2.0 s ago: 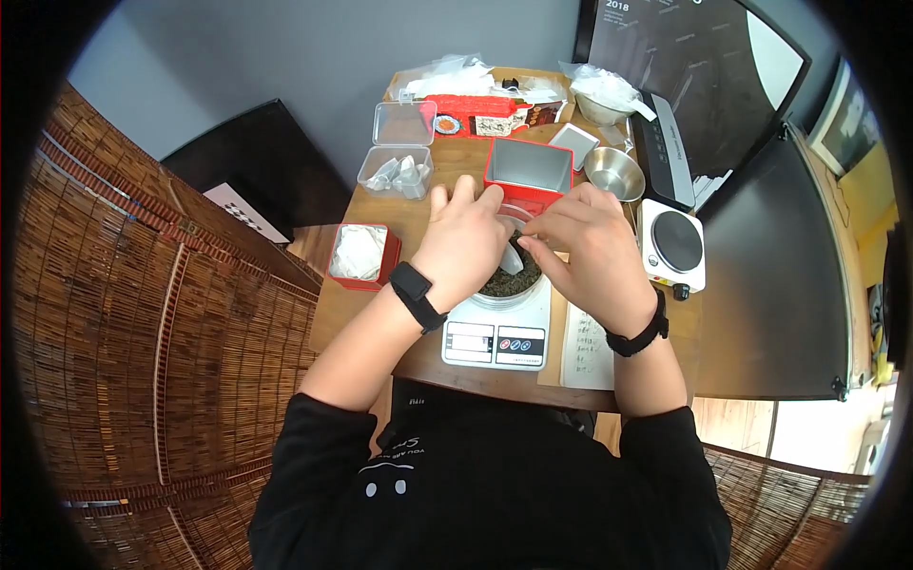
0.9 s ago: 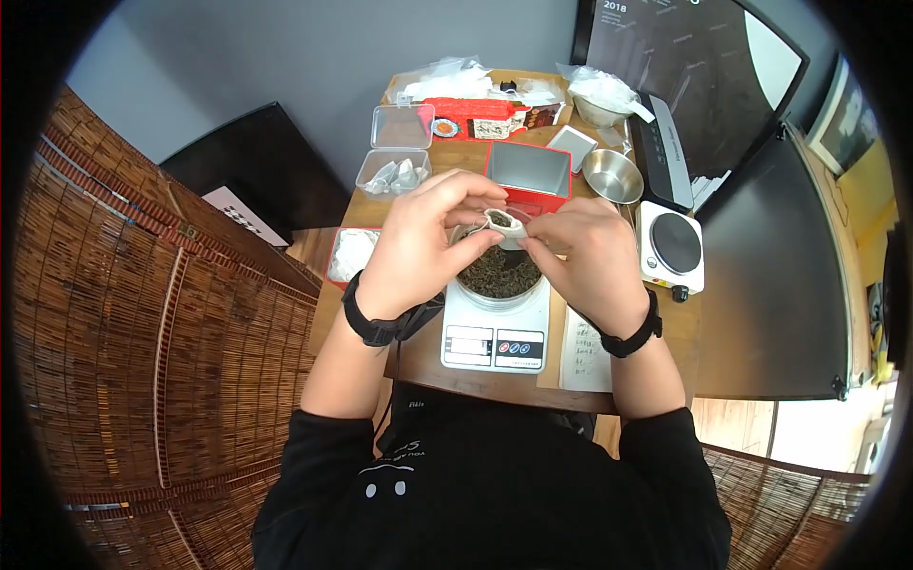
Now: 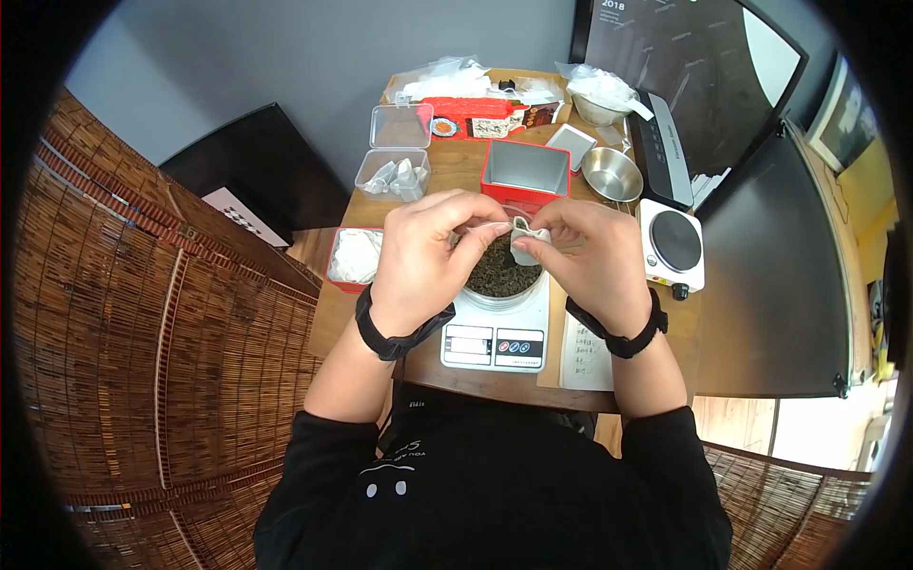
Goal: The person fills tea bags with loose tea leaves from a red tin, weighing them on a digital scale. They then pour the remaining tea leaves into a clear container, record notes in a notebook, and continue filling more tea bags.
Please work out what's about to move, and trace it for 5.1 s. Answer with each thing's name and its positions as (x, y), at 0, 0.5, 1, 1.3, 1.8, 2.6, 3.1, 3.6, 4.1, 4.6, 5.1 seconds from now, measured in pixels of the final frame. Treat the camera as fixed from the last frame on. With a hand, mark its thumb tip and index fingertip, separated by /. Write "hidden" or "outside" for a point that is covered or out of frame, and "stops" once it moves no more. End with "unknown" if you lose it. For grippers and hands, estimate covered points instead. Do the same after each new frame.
white drawstring tea bag: (526, 244) (523, 258) (531, 260) (552, 252) (503, 238) (420, 218) (382, 164) stops
white drawstring tea bag: hidden hidden hidden hidden hidden hidden hidden hidden (365, 252) (364, 253) (504, 240)
dark long-handled spoon: hidden hidden hidden hidden hidden (522, 255) (538, 248) (539, 244) (534, 247) (536, 247) hidden
left hand: (494, 226)/(495, 220) (498, 230)/(501, 222) (509, 254)/(505, 239) (492, 243)/(488, 236) (482, 244)/(482, 254) (403, 158)/(403, 170) (366, 129)/(365, 137) (350, 244)/(347, 236) (362, 261)/(353, 253) (351, 244)/(349, 243) (487, 237)/(486, 216)
right hand: (519, 247)/(536, 230) (516, 252)/(525, 234) (524, 251)/(533, 241) (533, 251)/(540, 240) (519, 268)/(520, 260) (535, 255)/(535, 216) (551, 260)/(552, 234) (596, 230)/(596, 204) (583, 235)/(583, 211) (588, 233)/(590, 211) (526, 261)/(511, 219)

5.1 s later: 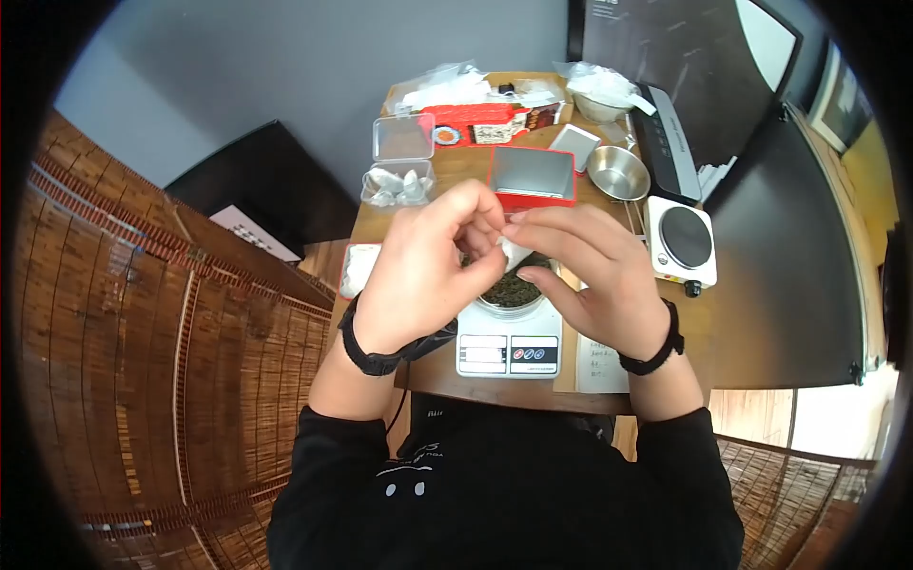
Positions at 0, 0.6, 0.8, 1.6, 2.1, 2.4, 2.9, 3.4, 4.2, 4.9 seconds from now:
white drawstring tea bag: (511, 252) (546, 229) (556, 213) (535, 231) (476, 186) (479, 184) (470, 201) (477, 222) (500, 259) (481, 221)
dark long-handled spoon: hidden hidden hidden hidden (554, 259) (552, 268) (546, 237) (556, 225) (536, 262) (566, 226)
left hand: (494, 249)/(491, 229) (517, 200)/(523, 168) (540, 208)/(539, 165) (530, 248)/(546, 214) (517, 192)/(488, 187) (514, 190)/(485, 183) (500, 207)/(478, 204) (496, 231)/(484, 222) (511, 269)/(511, 253) (514, 239)/(499, 226)
right hand: (533, 272)/(516, 232) (541, 243)/(536, 202) (551, 237)/(554, 207) (541, 254)/(550, 234) (584, 241)/(606, 217) (552, 271)/(573, 251) (571, 244)/(566, 233) (608, 241)/(593, 221) (569, 282)/(552, 265) (602, 247)/(589, 232)

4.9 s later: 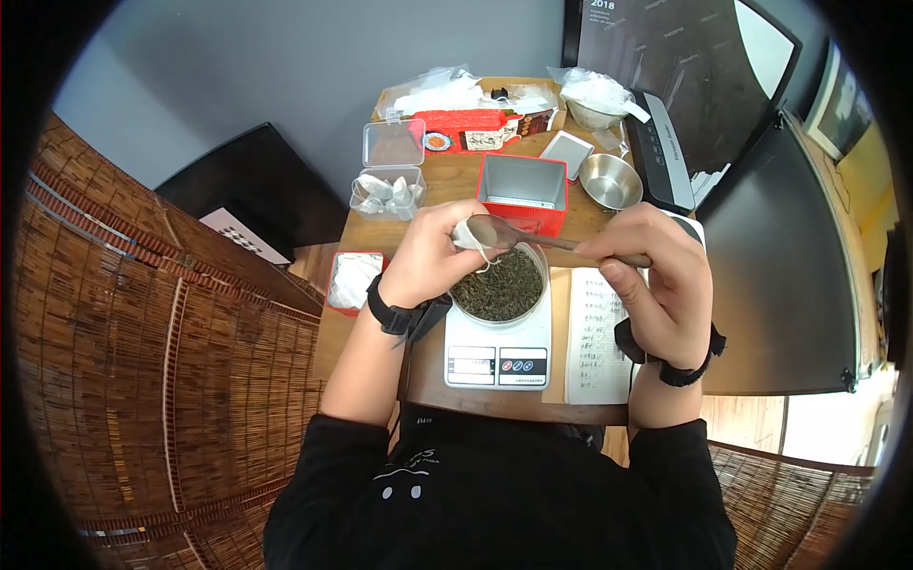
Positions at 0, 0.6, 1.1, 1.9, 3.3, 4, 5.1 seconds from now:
white drawstring tea bag: (469, 234) (448, 223) (435, 224) (455, 237) (485, 239) (480, 243) (448, 241)
dark long-handled spoon: (556, 244) (555, 253) (528, 244) (545, 216) (553, 247) (565, 251) (550, 266)
left hand: (503, 252)/(488, 239) (484, 220)/(468, 213) (467, 218)/(451, 219) (453, 235)/(446, 225) (506, 251)/(486, 231) (507, 265)/(504, 248) (474, 245)/(463, 239)
right hand: (593, 266)/(580, 252) (576, 252)/(568, 246) (547, 225)/(536, 231) (590, 187)/(568, 192) (582, 264)/(572, 245) (595, 279)/(589, 264) (575, 258)/(568, 256)

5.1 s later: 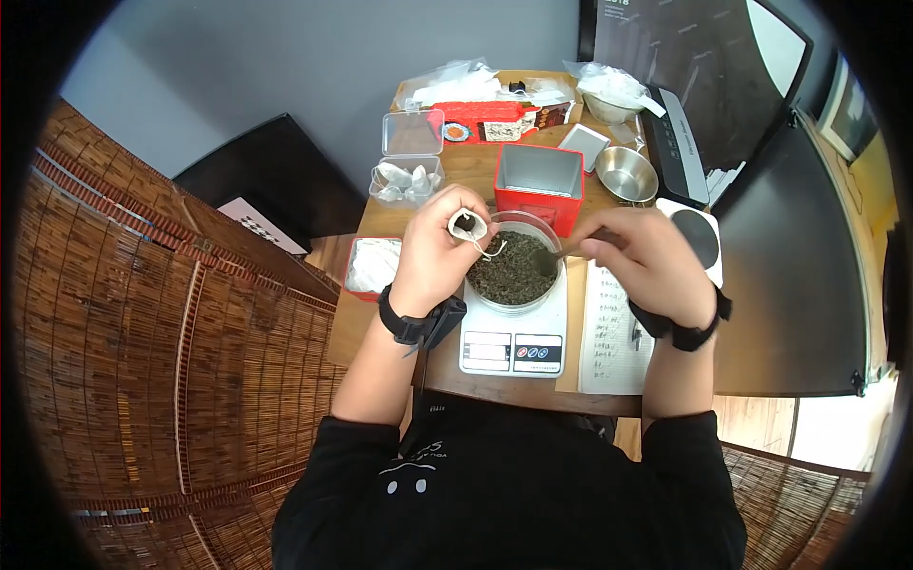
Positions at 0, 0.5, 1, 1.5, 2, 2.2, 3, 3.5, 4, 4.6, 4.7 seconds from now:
white drawstring tea bag: (466, 225) (469, 227) (466, 222) (479, 222) (484, 223) (485, 225) (492, 234) (482, 227) (478, 221) (495, 229) (495, 227)
dark long-handled spoon: (566, 251) (544, 237) (545, 230) (561, 204) (573, 209) (566, 228) (552, 239) (545, 238) (572, 218) (578, 218) (577, 225)
left hand: (492, 229)/(481, 223) (494, 231)/(484, 224) (489, 224)/(479, 218) (474, 227)/(476, 208) (501, 232)/(487, 217) (508, 236)/(495, 219) (514, 247)/(507, 240) (510, 244)/(505, 232) (493, 226)/(487, 215) (507, 241)/(502, 220) (507, 240)/(502, 221)
right hand: (591, 242)/(584, 240) (564, 216)/(551, 223) (575, 204)/(558, 210) (612, 179)/(588, 182) (611, 209)/(593, 197) (605, 250)/(596, 233) (568, 227)/(558, 234) (568, 215)/(554, 224) (624, 182)/(605, 189) (618, 222)/(599, 217) (614, 238)/(601, 228)

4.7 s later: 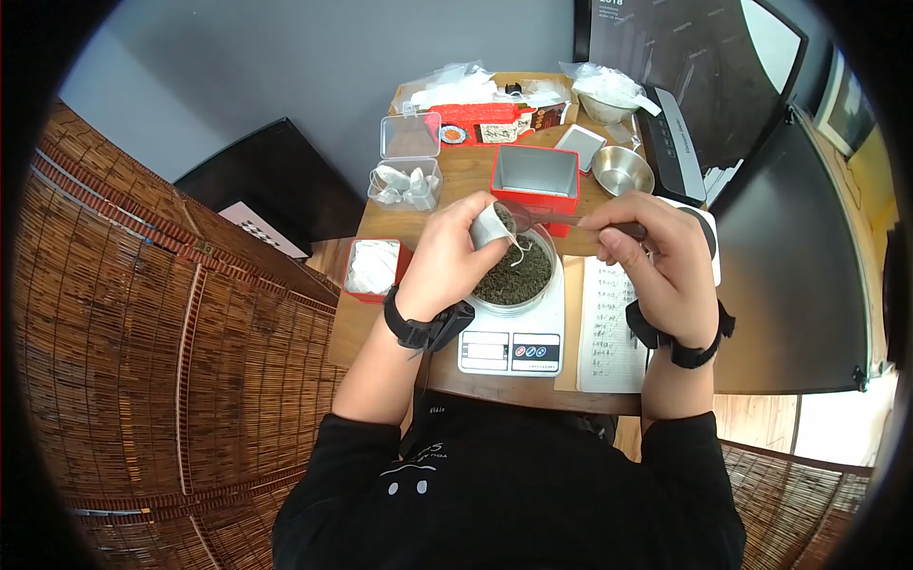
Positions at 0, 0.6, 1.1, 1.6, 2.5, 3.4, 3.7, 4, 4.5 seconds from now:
white drawstring tea bag: (491, 227) (467, 215) (461, 212) (457, 215) (494, 228) (481, 240) (464, 217) (465, 221) (472, 236)
dark long-handled spoon: (569, 221) (541, 245) (537, 236) (559, 220) (573, 232) (554, 240) (533, 244) (533, 239) (563, 204)
left hand: (502, 239)/(497, 220) (499, 233)/(488, 221) (495, 223)/(489, 215) (478, 218)/(470, 215) (507, 245)/(508, 221) (506, 252)/(504, 242) (504, 229)/(496, 222) (501, 232)/(488, 225) (476, 241)/(470, 224)
right hand: (606, 233)/(593, 224) (552, 236)/(545, 242) (555, 213)/(544, 223) (605, 183)/(586, 191) (603, 255)/(592, 241) (573, 231)/(571, 232) (547, 230)/(538, 238) (558, 214)/(547, 224) (620, 177)/(597, 184)

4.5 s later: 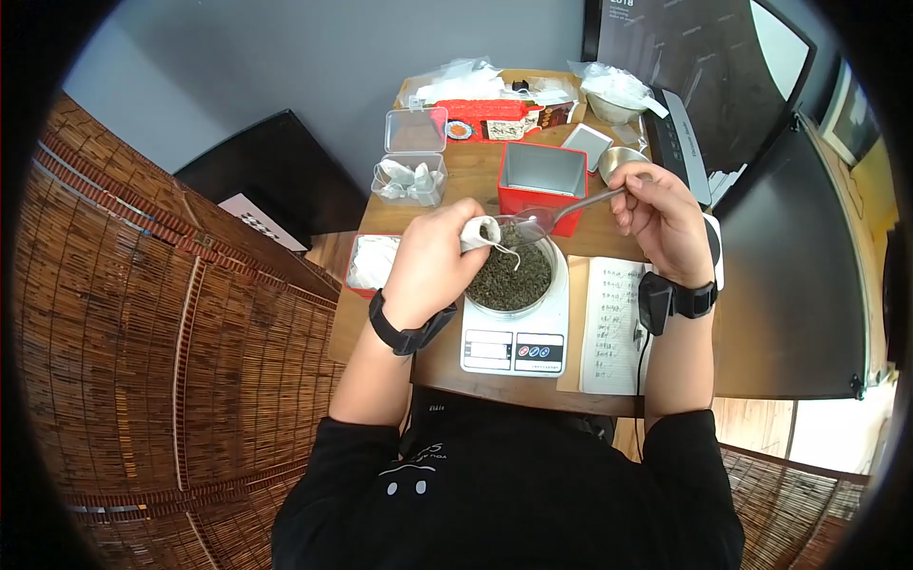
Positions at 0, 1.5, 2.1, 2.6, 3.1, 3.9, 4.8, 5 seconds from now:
white drawstring tea bag: (479, 234) (513, 256) (493, 276) (388, 186) (405, 170) stops
dark long-handled spoon: (576, 205) (538, 316) (538, 316) (538, 316) (538, 316) (521, 294) (532, 298) (531, 300)
left hand: (484, 239)/(478, 222) (525, 285)/(520, 239) (511, 265)/(507, 262) (369, 178)/(365, 176) (381, 153)/(380, 141) (380, 279)/(376, 258) (377, 281)/(378, 274) (365, 264)/(365, 260)
right hand: (632, 180)/(609, 186) (548, 266)/(550, 246) (584, 262)/(591, 260) (604, 263)/(613, 259) (601, 265)/(608, 261) (552, 319)/(536, 303) (557, 301)/(551, 292) (557, 301)/(552, 291)

